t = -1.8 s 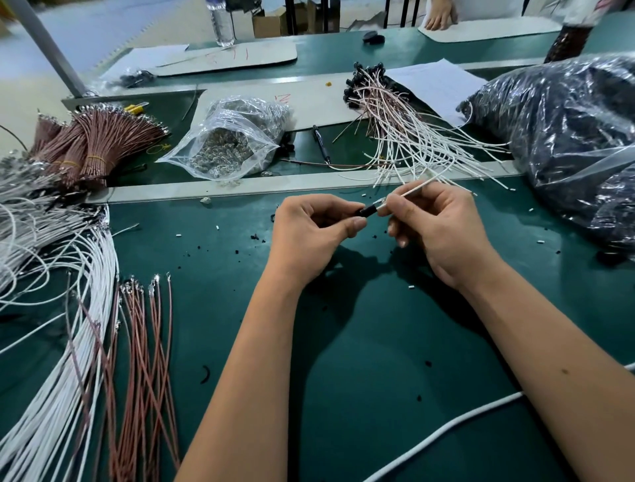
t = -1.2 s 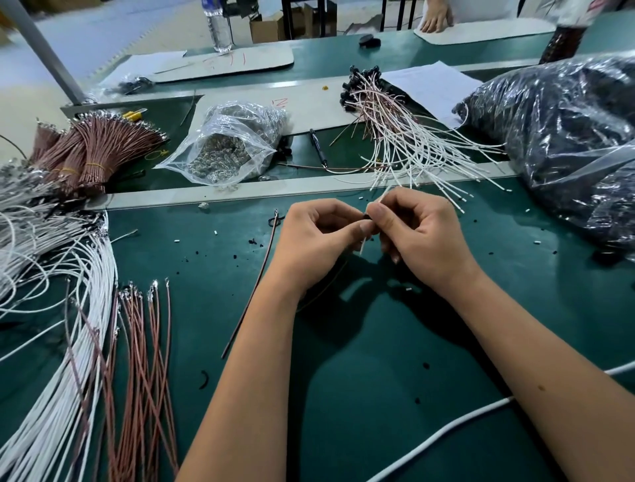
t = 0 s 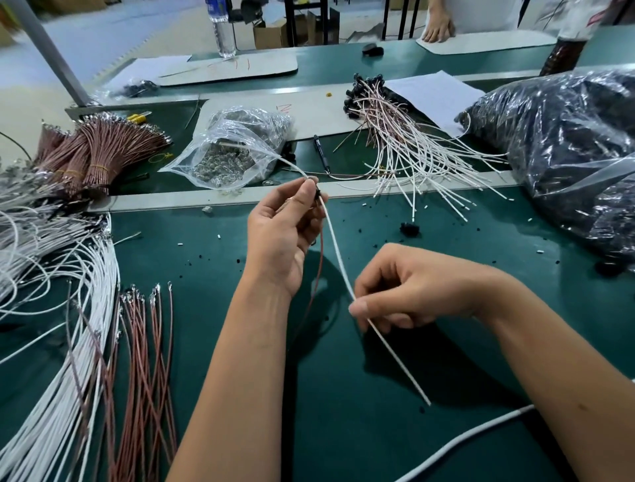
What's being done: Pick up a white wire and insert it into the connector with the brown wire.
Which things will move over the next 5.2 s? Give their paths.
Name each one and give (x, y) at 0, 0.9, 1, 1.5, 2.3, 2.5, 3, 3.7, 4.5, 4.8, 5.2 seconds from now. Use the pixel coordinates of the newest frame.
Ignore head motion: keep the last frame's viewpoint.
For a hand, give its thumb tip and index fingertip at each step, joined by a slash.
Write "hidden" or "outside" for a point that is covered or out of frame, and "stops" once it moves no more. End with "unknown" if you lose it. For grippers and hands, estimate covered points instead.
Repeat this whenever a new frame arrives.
small black connector: (316, 196) (354, 202) (356, 202) (353, 198) (359, 199) (359, 205) (361, 203) (363, 206) (355, 205) (348, 209) (358, 208)
long white wire: (337, 253) (372, 316) (373, 318) (385, 344) (390, 348) (392, 352) (393, 353) (396, 354) stops
short brown wire: (317, 275) (335, 291) (336, 291) (334, 290) (341, 288) (344, 291) (340, 292) (335, 286) (339, 289) (347, 293) (350, 288)
left hand: (315, 190)/(316, 188) (357, 213)/(353, 207) (358, 213)/(354, 207) (360, 212)/(352, 200) (360, 213)/(358, 201) (347, 208)/(355, 200) (359, 218)/(357, 202) (365, 222)/(362, 203) (366, 225)/(355, 209) (358, 223)/(347, 217) (344, 200)/(354, 210)
right hand: (350, 310)/(367, 327) (361, 228)/(365, 237) (354, 237)/(360, 245) (350, 240)/(354, 248) (358, 237)/(356, 239) (358, 239)/(355, 242) (355, 241)/(354, 249) (361, 238)/(353, 242) (357, 243)/(356, 248) (361, 240)/(359, 246) (367, 234)/(365, 246)

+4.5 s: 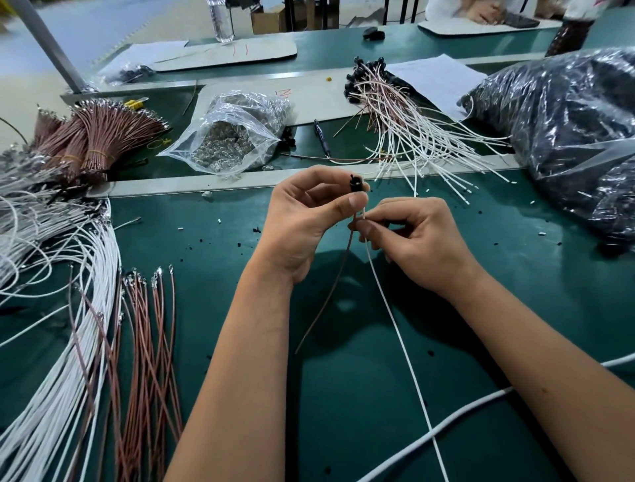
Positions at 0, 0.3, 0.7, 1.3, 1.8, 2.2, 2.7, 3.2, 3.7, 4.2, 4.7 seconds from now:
small black connector: (356, 185) (349, 190) (359, 190) (365, 191) (369, 184) (366, 185) (368, 191) (366, 189) (362, 195) (369, 190) (369, 200)
short brown wire: (340, 270) (348, 275) (351, 271) (349, 266) (355, 268) (351, 271) (352, 271) (353, 269) (359, 275) (390, 279) (387, 282)
left hand: (367, 206)/(357, 189) (359, 204)/(348, 198) (345, 182)/(355, 193) (368, 210)/(361, 195) (333, 170)/(362, 186) (364, 199)/(363, 189) (367, 209)/(362, 193) (368, 208)/(363, 190) (355, 187)/(353, 183) (356, 188)/(354, 183) (366, 196)/(355, 188)
right hand: (358, 225)/(357, 231) (362, 222)/(360, 228) (369, 217)/(366, 228) (364, 213)/(360, 212) (375, 208)/(370, 219) (371, 211)/(367, 221) (366, 212)/(364, 216) (367, 211)/(364, 209) (366, 212)/(363, 215) (375, 203)/(366, 211) (374, 204)/(363, 213)

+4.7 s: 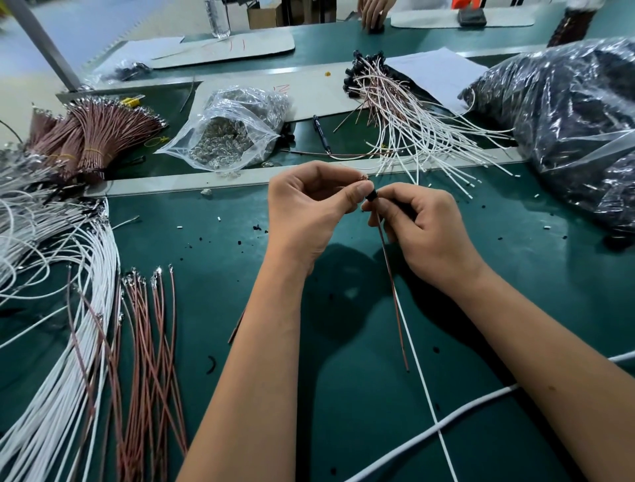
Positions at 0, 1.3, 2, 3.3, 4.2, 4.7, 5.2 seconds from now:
small black connector: (371, 195) (368, 183) (374, 179) (371, 191) (370, 187) (367, 188) (373, 179)
long white wire: (409, 336) (404, 332) (396, 330) (389, 334) (391, 329) (400, 326) (399, 322)
short brown wire: (391, 278) (384, 272) (374, 271) (366, 275) (370, 271) (369, 276) (370, 270)
left hand: (368, 191)/(357, 183) (374, 202)/(356, 178) (384, 193)/(369, 174) (365, 185)/(357, 179) (356, 182)/(362, 182) (358, 180)/(360, 183) (379, 196)/(367, 179)

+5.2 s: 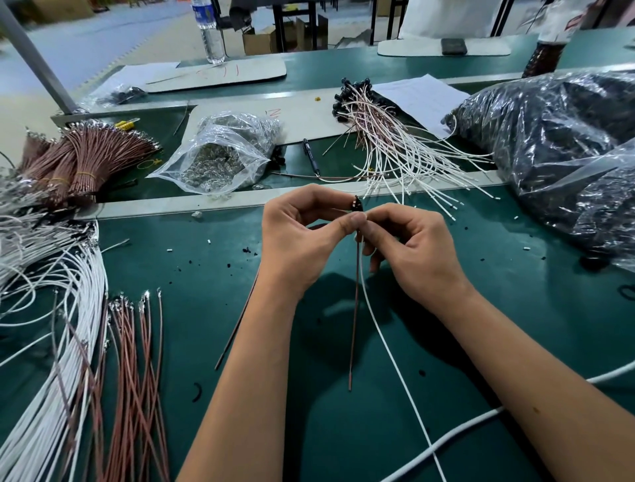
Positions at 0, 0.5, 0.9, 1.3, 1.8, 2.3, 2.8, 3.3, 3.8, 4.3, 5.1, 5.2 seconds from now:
small black connector: (357, 206) (358, 206) (358, 204) (357, 205) (356, 205) (357, 217) (351, 221) (348, 224) (353, 217) (351, 210) (354, 221) (353, 219)
long white wire: (385, 345) (388, 353) (390, 358) (389, 360) (388, 361) (390, 369) (388, 375) (385, 376) (385, 368) (384, 362) (373, 367) (372, 366)
short brown wire: (356, 293) (354, 295) (352, 293) (351, 297) (348, 296) (348, 299) (352, 307) (349, 311) (343, 308) (346, 302) (343, 296) (343, 294)
left hand: (364, 221)/(351, 206) (361, 223)/(347, 207) (362, 221)/(350, 205) (361, 222)/(350, 207) (361, 222)/(349, 207) (351, 210)/(346, 213) (344, 212)/(340, 216) (343, 214)/(340, 220) (355, 231)/(343, 215) (354, 227)/(341, 208) (347, 212)/(349, 212) (346, 212)/(347, 211)
right hand: (361, 225)/(357, 229) (357, 223)/(356, 224) (357, 223)/(359, 228) (356, 229)/(362, 233) (356, 231)/(358, 229) (355, 233)/(358, 232) (354, 235)/(357, 237) (354, 242)/(356, 248) (355, 239)/(357, 243) (348, 242)/(353, 255) (356, 238)/(351, 244) (356, 236)/(351, 243)

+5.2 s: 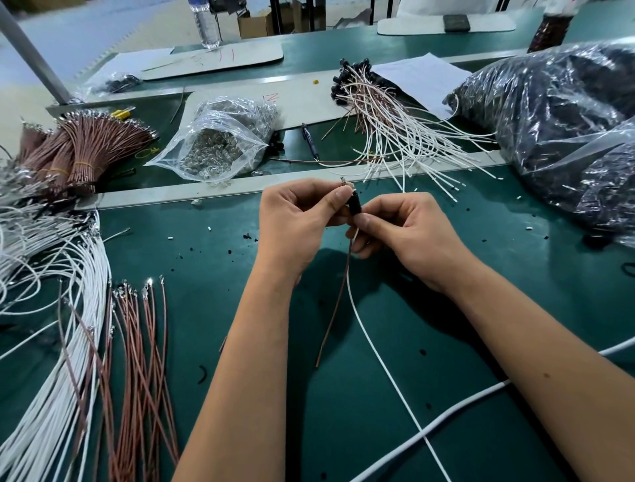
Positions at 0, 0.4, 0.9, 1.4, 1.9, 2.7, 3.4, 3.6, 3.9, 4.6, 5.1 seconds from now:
small black connector: (353, 202) (350, 198) (346, 197) (349, 195) (352, 196) (347, 194) (347, 199) (354, 206) (359, 210) (366, 200) (368, 197)
long white wire: (374, 347) (371, 344) (367, 344) (373, 341) (373, 342) (370, 346) (369, 344) (367, 349) (361, 351) (368, 349) (369, 345)
short brown wire: (344, 276) (343, 273) (343, 272) (348, 266) (346, 262) (347, 261) (336, 266) (339, 272) stops
left hand: (345, 194)/(347, 193) (340, 187)/(341, 188) (337, 185)/(338, 187) (336, 189)/(339, 187) (340, 193)/(344, 188) (350, 209)/(344, 188) (353, 214)/(340, 202) (359, 222)/(344, 209) (356, 233)/(346, 214) (357, 231)/(343, 217) (355, 231)/(347, 219)
right hand: (357, 219)/(351, 226) (355, 222)/(352, 232) (351, 221)/(348, 223) (356, 217)/(356, 214) (356, 216)/(355, 213) (354, 222)/(355, 225) (356, 212)/(353, 213) (357, 212)/(357, 209) (357, 211)/(360, 205) (360, 211)/(361, 203) (362, 208)/(366, 195)

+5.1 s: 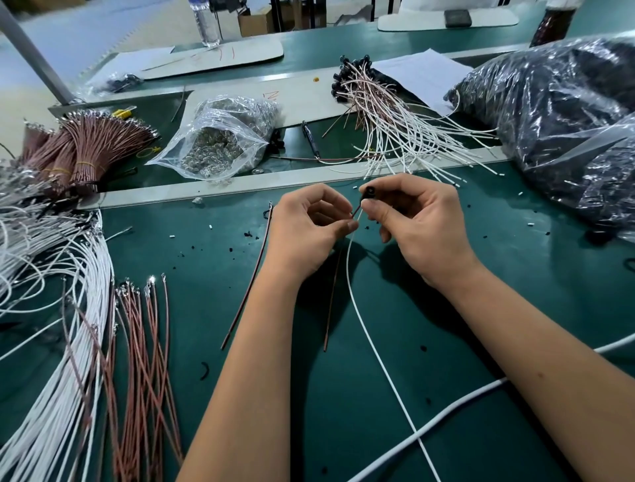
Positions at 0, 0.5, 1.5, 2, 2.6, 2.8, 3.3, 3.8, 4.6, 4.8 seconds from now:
small black connector: (368, 194) (361, 198) (376, 191) (367, 197) (358, 196) (359, 195) (361, 196) (362, 202) (353, 188) (332, 178)
long white wire: (370, 342) (376, 345) (367, 347) (372, 350) (382, 348) (382, 348) (383, 345) (384, 347) (370, 337) (359, 333)
short brown wire: (336, 268) (340, 266) (355, 288) (360, 292) (355, 276) (355, 275) (355, 274) (355, 276) (348, 287) (336, 278)
left hand: (355, 228)/(347, 216) (354, 210)/(350, 203) (361, 220)/(362, 217) (358, 217)/(359, 216) (359, 212)/(351, 205) (359, 210)/(349, 202) (355, 206)/(348, 202) (353, 211)/(346, 208) (355, 217)/(339, 199) (333, 209)/(319, 190)
right hand: (362, 205)/(366, 192) (357, 204)/(356, 190) (379, 187)/(370, 187) (370, 193)/(369, 199) (355, 207)/(356, 187) (357, 204)/(356, 185) (357, 202)/(355, 185) (353, 207)/(357, 193) (347, 196)/(353, 193) (325, 184)/(331, 181)

